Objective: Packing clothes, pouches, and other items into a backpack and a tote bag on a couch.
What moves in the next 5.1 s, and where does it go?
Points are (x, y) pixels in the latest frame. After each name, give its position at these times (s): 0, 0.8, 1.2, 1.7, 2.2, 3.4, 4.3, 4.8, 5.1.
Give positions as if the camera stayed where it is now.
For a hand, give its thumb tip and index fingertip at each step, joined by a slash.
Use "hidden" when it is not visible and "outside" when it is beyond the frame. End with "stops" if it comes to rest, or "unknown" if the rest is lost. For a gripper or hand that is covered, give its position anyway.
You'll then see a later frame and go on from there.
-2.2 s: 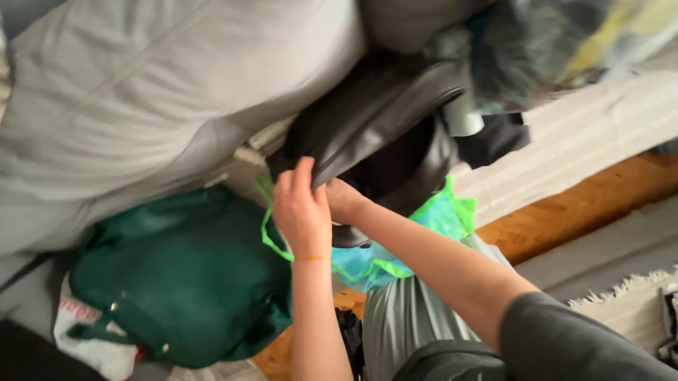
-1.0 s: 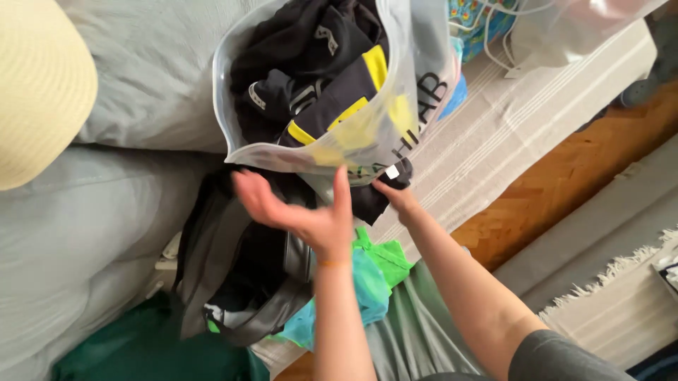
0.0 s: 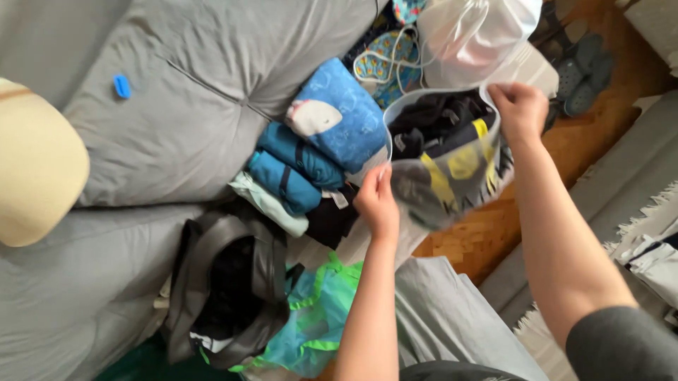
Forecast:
bundle of rolled teal and mint towels: (286, 175) (278, 185) (277, 189) (252, 343) (154, 354) (160, 375) (393, 246) (390, 231) (390, 231)
folded black clothes stack: (331, 220) (331, 220) (331, 220) (331, 220) (331, 220) (331, 220) (331, 220) (331, 220) (320, 202)
left hand: (386, 169)/(385, 166) (281, 203)/(263, 212) (300, 198)/(256, 205) (265, 331)/(273, 317) (180, 328)/(162, 336) (194, 344)/(193, 349) (408, 246)/(376, 226) (370, 231)/(358, 228) (334, 219)/(323, 224)
right hand: (491, 88)/(495, 86) (309, 192)/(315, 154) (307, 196)/(314, 161) (282, 322)/(287, 277) (209, 301)/(218, 300) (204, 324)/(217, 276) (415, 246)/(422, 219) (394, 223)/(409, 219) (338, 213)/(351, 166)

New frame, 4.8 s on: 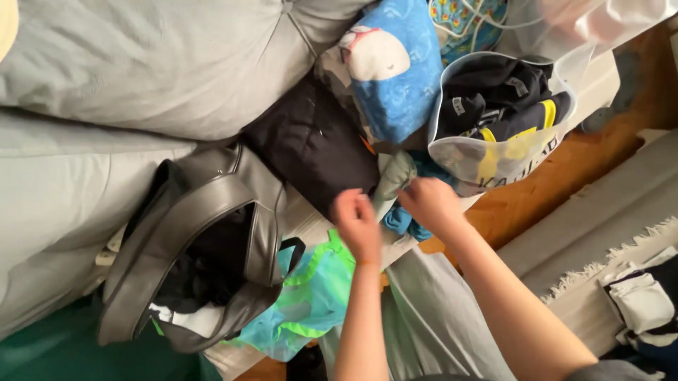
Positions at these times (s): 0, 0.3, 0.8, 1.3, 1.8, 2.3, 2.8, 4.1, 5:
black leather backpack: (196, 249) (196, 249) (196, 249) (196, 249) (150, 234) (170, 240) (178, 226) (180, 256) (214, 206)
clear zip pouch of dark clothes: (501, 119) (501, 119) (501, 119) (501, 119) (501, 119) (501, 119) (501, 119) (501, 119) (515, 104)
folded black clothes stack: (315, 146) (314, 150) (345, 153) (281, 328) (183, 311) (211, 266) (176, 285) (224, 230) (224, 230)
white drawstring bag: (577, 23) (577, 23) (577, 23) (577, 23) (577, 23) (577, 23) (577, 23) (577, 23) outside
left hand: (364, 198)/(350, 192) (324, 175)/(307, 179) (331, 170)/(324, 151) outside/(275, 339) (144, 359)/(164, 312) (176, 289)/(182, 258) (174, 296)/(135, 273) outside (677, 21)/outside
right hand: (394, 193)/(411, 192) (331, 169)/(357, 115) (364, 149)/(362, 134) (279, 223)/(289, 214) (129, 172)/(124, 191) (200, 247)/(216, 203) (266, 319)/(258, 286) (227, 371)/(217, 351) outside

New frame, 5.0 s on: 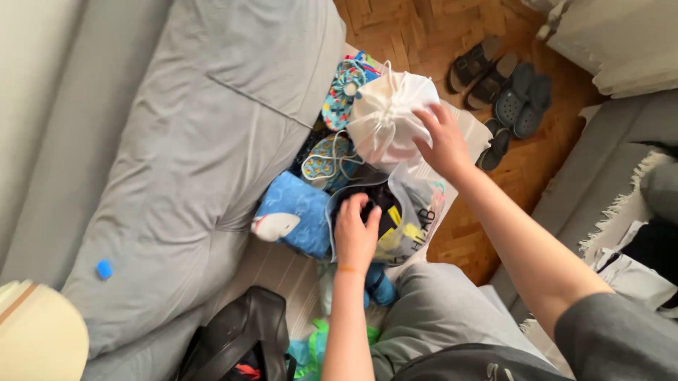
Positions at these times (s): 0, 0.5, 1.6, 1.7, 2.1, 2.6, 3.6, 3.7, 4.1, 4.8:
black leather backpack: (242, 341) (242, 341) (242, 341) (242, 341) (242, 341) (242, 341) (242, 341) (242, 341) (266, 322) (254, 330)
clear zip pouch of dark clothes: (387, 219) (388, 221) (374, 195) stops
white drawstring bag: (392, 119) (420, 124) (273, 261) stops
blue and red patterned swimwear bundle: (347, 90) (347, 90) (347, 90) (347, 90) (347, 90) (364, 75) (245, 328) outside outside (258, 327)
left hand: (378, 211)/(365, 200) (377, 199)/(366, 191) (292, 278)/(259, 269) (313, 243)/(289, 230) (346, 100)/(335, 89) (357, 91)/(347, 83) (265, 336)/(250, 316) outside/(239, 368) outside (270, 332)/(263, 319)
right hand: (416, 141)/(416, 114) (439, 146)/(428, 128) (286, 229)/(284, 223) (339, 175)/(338, 176) (374, 97)/(378, 105) (357, 81)/(360, 81) (273, 320)/(256, 299) (254, 374)/(226, 340) (287, 372)/(277, 347) (310, 335)/(307, 320)

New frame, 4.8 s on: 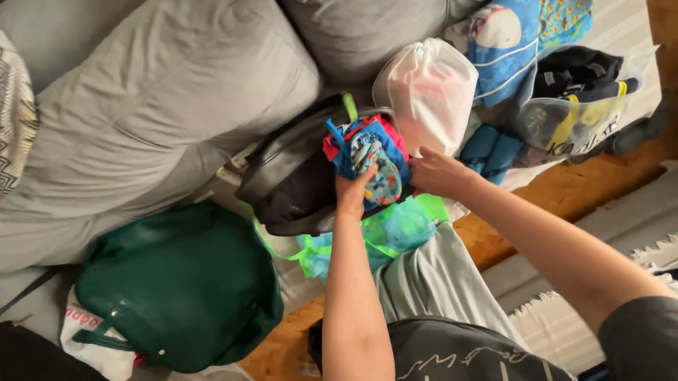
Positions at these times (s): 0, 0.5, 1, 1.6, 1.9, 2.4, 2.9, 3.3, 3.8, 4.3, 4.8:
blue and red patterned swimwear bundle: (368, 157) (375, 160) (376, 157) (375, 163) (390, 153) (387, 160) (405, 136) stops
duck-print, navy and yellow swimwear bundle: (565, 21) (565, 21) (565, 21) (565, 21) (565, 21) (565, 21) (565, 21) (565, 21) (565, 5) outside (626, 67)
left hand: (377, 171)/(364, 155) (387, 157)/(347, 149) (374, 157)/(360, 135) (333, 153)/(335, 160) (396, 149)/(381, 134) (384, 145)/(366, 145) (529, 118)/(512, 89) (599, 18)/outside (557, 8)/outside outside (653, 73)/(599, 29)
right hand: (417, 200)/(422, 184) (404, 206)/(416, 196) (404, 200)/(409, 196) (391, 184)/(392, 172) (387, 191)/(389, 191) (384, 192)/(390, 183) (531, 119)/(549, 100) (574, 20)/(576, 38) (563, 2)/(572, 25) outside (648, 89)/(606, 57)

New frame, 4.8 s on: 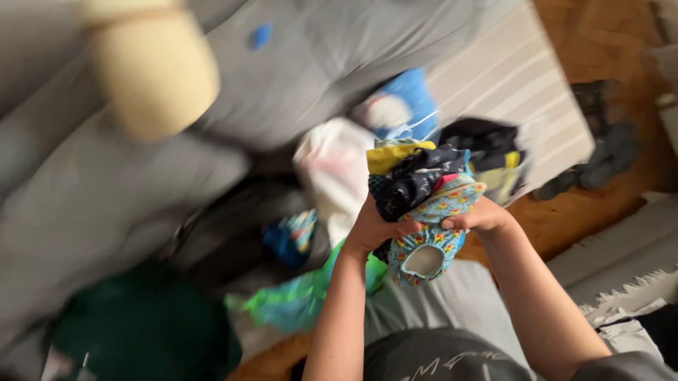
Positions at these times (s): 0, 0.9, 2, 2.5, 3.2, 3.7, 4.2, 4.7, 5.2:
black leather backpack: (249, 238) (295, 216) (251, 213) (255, 213) (237, 219) (272, 207) (276, 212) (245, 217) (257, 210)
duck-print, navy and yellow swimwear bundle: (422, 206) (193, 243) (211, 226) (218, 223) (194, 233) (243, 221) (243, 221) (229, 220) (236, 215)
left hand: (418, 228)/(400, 169) (198, 270)/(172, 238) (209, 271)/(211, 269) (212, 287)/(209, 281) (203, 266)/(195, 265) (326, 255)/(314, 239) (312, 236)/(310, 233) (204, 272)/(205, 268) (213, 237)/(215, 230)
right hand: (447, 225)/(422, 187) (248, 198)/(237, 184) (226, 251)/(195, 243) (239, 250)/(206, 253) (244, 244)/(212, 231) (342, 187)/(337, 172) (340, 196)/(342, 187) (230, 236)/(204, 225) (214, 247)/(186, 225)

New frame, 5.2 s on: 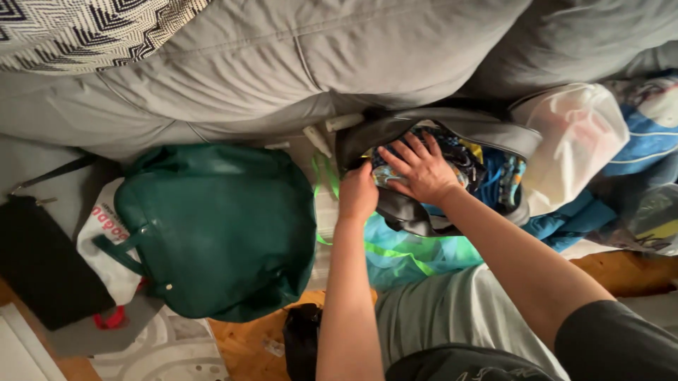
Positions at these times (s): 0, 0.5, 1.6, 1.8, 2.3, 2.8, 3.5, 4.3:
black leather backpack: (436, 169) (420, 172) (418, 180) (418, 173) (422, 177) (423, 180) (429, 175) (443, 182)
duck-print, navy and yellow swimwear bundle: (429, 164) (416, 182) (438, 184) (432, 179) (422, 193) (422, 193) (422, 193) hidden
left hand: (369, 174)/(372, 167) (329, 174)/(331, 173) (397, 206)/(391, 210) (379, 196)/(374, 199) (359, 200)/(352, 204) (357, 196)/(354, 189) (357, 200)/(351, 197) (359, 200)/(353, 197)
right hand: (389, 186)/(380, 150) (382, 195)/(382, 171) (389, 189)/(380, 171) (387, 181)/(379, 165) (359, 203)/(367, 195) (360, 201)/(367, 200) (415, 195)/(423, 201) (463, 204)/(470, 211)

